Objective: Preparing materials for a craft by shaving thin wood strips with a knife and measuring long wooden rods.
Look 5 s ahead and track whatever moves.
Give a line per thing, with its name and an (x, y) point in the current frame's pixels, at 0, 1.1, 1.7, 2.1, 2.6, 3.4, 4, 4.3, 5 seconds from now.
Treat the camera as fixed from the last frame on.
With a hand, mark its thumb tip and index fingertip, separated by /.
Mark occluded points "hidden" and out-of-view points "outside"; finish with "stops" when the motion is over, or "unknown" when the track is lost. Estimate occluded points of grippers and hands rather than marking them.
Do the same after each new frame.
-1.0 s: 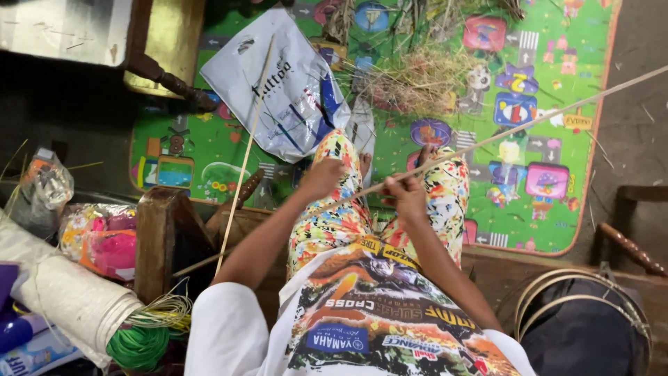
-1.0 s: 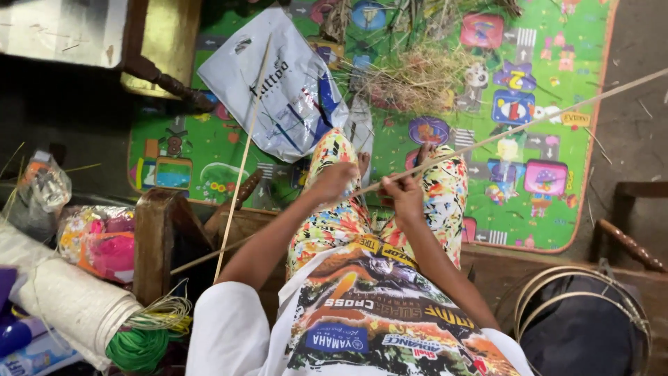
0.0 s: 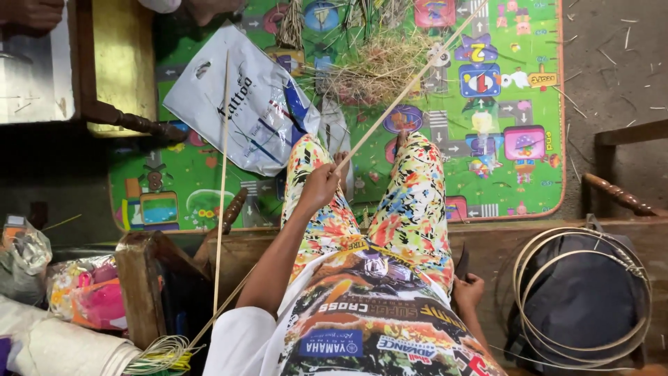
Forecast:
long thin wood strip: (339, 167) (314, 161) (312, 167) (373, 129) (377, 131) (339, 161) (279, 198) (237, 219) (269, 178)
dark metal knife: (462, 266) (429, 222) (434, 214) (436, 177) (416, 179) (443, 156) (488, 139) (518, 136) (448, 140)
left hand: (339, 170)/(339, 176) (313, 170)/(309, 163) (327, 159)/(324, 159) (382, 136)/(386, 129) (356, 149)/(363, 148) (314, 180)/(325, 178) (245, 220)/(257, 220) (199, 240)/(212, 237) (254, 186)/(261, 187)
right hand: (451, 274)/(468, 274) (420, 180)/(420, 181) (422, 170)/(419, 168) (438, 124)/(433, 107) (407, 119)/(405, 105) (434, 101)/(432, 89) (491, 84)/(499, 80) (529, 82)/(533, 77) (448, 87)/(450, 83)

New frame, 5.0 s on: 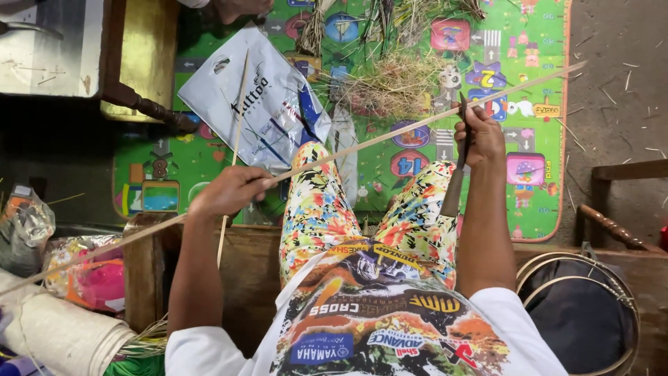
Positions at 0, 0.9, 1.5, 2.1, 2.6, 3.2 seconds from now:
long thin wood strip: (287, 174) (286, 196) (264, 203) (206, 236) (215, 236) (225, 213)
dark metal knife: (459, 157) (441, 174) (498, 159) (458, 172) (408, 178) (448, 170)
left hand: (273, 181)/(279, 182) (346, 165)/(348, 171) (271, 202)/(282, 199) (304, 154)/(304, 155) (359, 142)/(367, 132) (329, 172)/(336, 158)
right hand: (464, 106)/(467, 103) (433, 121)/(432, 111) (500, 109)/(504, 104) (462, 113)/(462, 102) (389, 129)/(391, 113) (440, 117)/(444, 112)

